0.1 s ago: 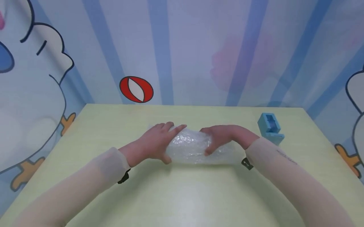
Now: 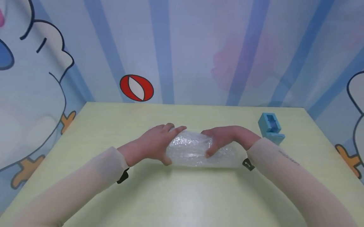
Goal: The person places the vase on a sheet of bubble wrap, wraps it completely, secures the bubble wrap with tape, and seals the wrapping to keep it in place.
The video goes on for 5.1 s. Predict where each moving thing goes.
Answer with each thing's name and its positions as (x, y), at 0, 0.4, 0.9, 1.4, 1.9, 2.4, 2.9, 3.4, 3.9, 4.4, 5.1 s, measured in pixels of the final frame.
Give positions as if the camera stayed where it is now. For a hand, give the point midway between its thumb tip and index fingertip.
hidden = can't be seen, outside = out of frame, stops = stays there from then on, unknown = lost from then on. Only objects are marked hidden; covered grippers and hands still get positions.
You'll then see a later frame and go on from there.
bubble-wrapped vase: (191, 149) (190, 147) (191, 145) (190, 143) (190, 142) (189, 141) (189, 139) (192, 135) (192, 139) (191, 142) (189, 139)
left hand: (179, 143) (178, 142) (178, 139) (181, 134) (178, 136) (177, 139) (177, 137) (179, 131) (178, 133) (179, 132) (182, 137)
right hand: (200, 144) (199, 137) (203, 140) (207, 142) (206, 140) (205, 137) (205, 134) (208, 133) (207, 136) (206, 136) (206, 132)

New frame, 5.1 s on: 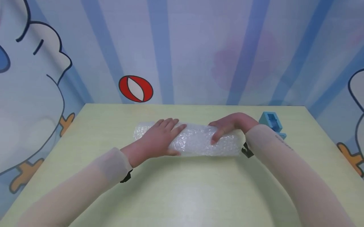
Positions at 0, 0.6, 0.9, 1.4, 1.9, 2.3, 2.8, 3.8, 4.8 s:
left hand: (182, 138) (182, 135) (181, 134) (173, 133) (173, 134) (173, 138) (175, 137) (180, 137) (182, 136)
right hand: (207, 132) (204, 137) (204, 138) (205, 134) (204, 136) (203, 140) (205, 136) (208, 125) (202, 120)

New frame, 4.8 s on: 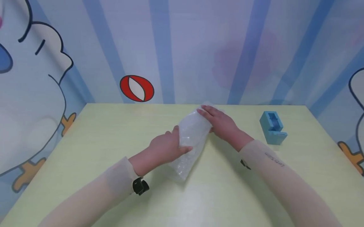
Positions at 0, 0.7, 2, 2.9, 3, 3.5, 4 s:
bubble-wrapped vase: (192, 139) (192, 142) (198, 143) (197, 140) stops
left hand: (183, 136) (183, 137) (194, 139) (200, 143) stops
right hand: (203, 120) (201, 115) (200, 115) (197, 114) (196, 114) (215, 108) (253, 124)

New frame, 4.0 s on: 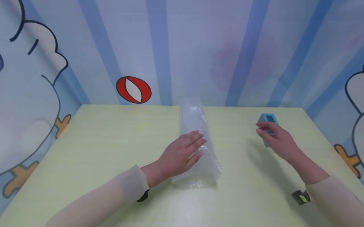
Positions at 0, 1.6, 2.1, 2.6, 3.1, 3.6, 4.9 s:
piece of clear tape: hidden hidden (273, 146) (236, 130) (201, 117) (196, 119) (195, 120)

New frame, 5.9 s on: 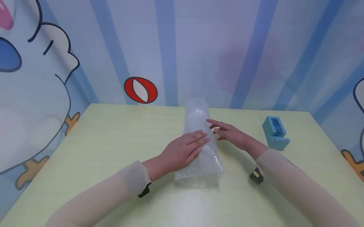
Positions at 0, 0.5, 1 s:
right hand: (207, 124) (206, 133) unknown

